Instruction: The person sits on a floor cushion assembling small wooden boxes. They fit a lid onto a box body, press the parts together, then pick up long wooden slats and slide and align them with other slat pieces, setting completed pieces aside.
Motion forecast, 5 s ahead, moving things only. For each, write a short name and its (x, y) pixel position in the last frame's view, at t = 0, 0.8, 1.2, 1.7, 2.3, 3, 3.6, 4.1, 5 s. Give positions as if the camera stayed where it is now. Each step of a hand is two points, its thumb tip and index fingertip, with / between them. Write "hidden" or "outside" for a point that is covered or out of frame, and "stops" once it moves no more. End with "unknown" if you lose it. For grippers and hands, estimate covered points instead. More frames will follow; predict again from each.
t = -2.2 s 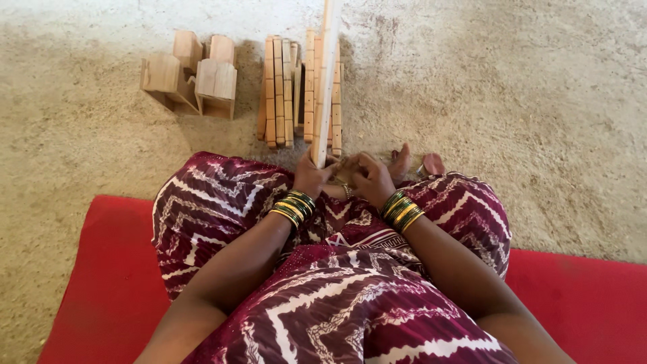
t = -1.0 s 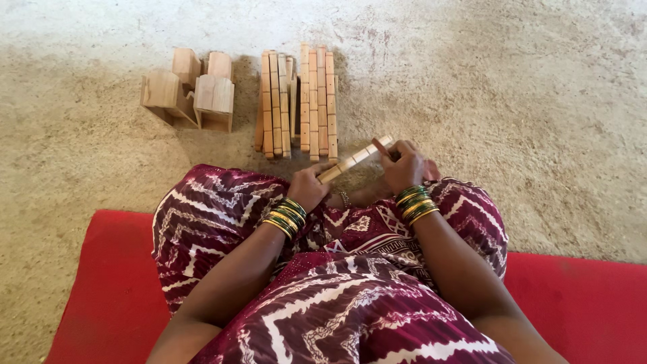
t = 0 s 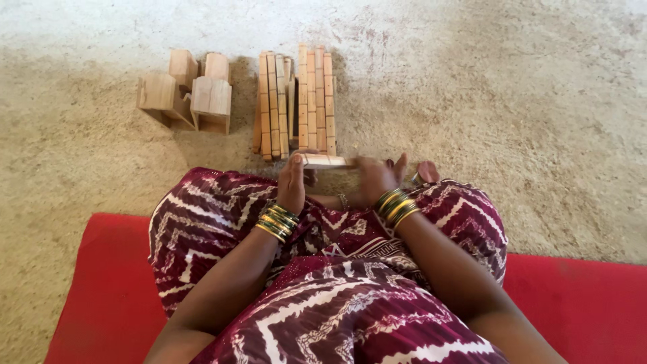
small brown sandpaper piece: (353, 162) (334, 156) (345, 159) (358, 163) (353, 161) (364, 162) (369, 166) (366, 167) (356, 160)
left hand: (298, 155)/(317, 155) (292, 144)/(296, 144) (282, 141)/(287, 140) (283, 142)/(287, 137) (283, 142)/(286, 137) (288, 141)/(295, 130) (287, 141)/(295, 132) (292, 141)/(295, 136) (296, 142)/(299, 140)
right hand: (351, 188)/(350, 161) (347, 163)/(338, 148) (377, 163)/(374, 165) (367, 166)/(361, 160) (366, 171)/(359, 161) (366, 159)/(363, 164) (373, 170)/(367, 169) (373, 174)/(371, 169) (364, 175)/(357, 159)

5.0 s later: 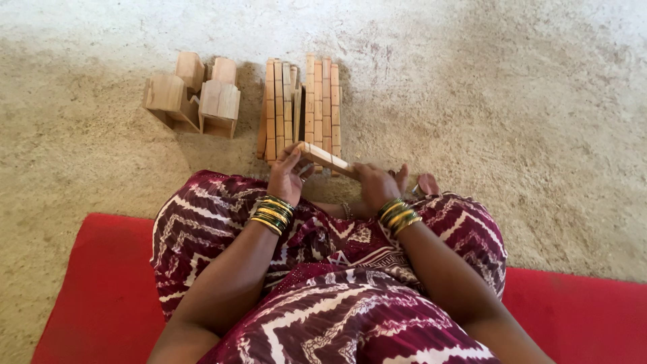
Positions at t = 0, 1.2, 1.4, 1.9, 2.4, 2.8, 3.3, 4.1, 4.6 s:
small brown sandpaper piece: (356, 170) hidden hidden hidden hidden hidden hidden hidden (371, 173)
left hand: (300, 149)/(302, 148) (296, 145)/(300, 150) (295, 145)/(300, 150) (302, 145)/(305, 148) (297, 144)/(301, 138) (302, 145)/(306, 138) (308, 151)/(311, 142) (297, 144)/(298, 140) (293, 144)/(297, 135)
right hand: (363, 185)/(357, 169) (368, 182)/(368, 178) (371, 178)/(369, 176) (370, 178)/(370, 176) (369, 177)/(370, 177) (371, 172)/(366, 172) (366, 169)/(364, 164) (373, 169)/(378, 178) (365, 169)/(371, 172)

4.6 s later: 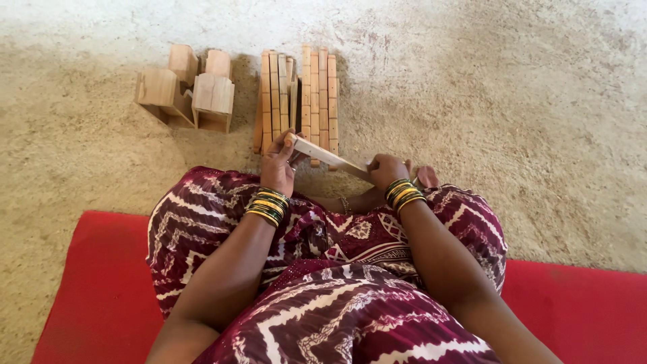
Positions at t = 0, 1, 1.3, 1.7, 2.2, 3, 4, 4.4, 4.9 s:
long grooved wooden slat: (329, 158) (324, 162) (323, 164) (324, 168) (325, 159) (332, 154) (331, 153) (320, 155) (310, 163)
small brown sandpaper piece: (370, 166) (362, 173) (359, 172) (358, 172) (377, 157) (405, 149) (396, 153) hidden hidden
left hand: (290, 138)/(294, 129) (298, 140)/(306, 145) (286, 138)/(305, 153) (301, 150)/(309, 151) (279, 147)/(277, 159) (269, 144)/(275, 156) (267, 138)/(273, 148) (261, 140)/(264, 149) (250, 133)/(251, 147)
right hand: (364, 162)/(369, 164) (363, 176)/(360, 175) (359, 178)/(358, 175) (356, 174)/(353, 171) (374, 156)/(374, 153) (400, 145)/(405, 144) (396, 136)/(394, 141) (375, 169)/(378, 144) (367, 180)/(364, 167)

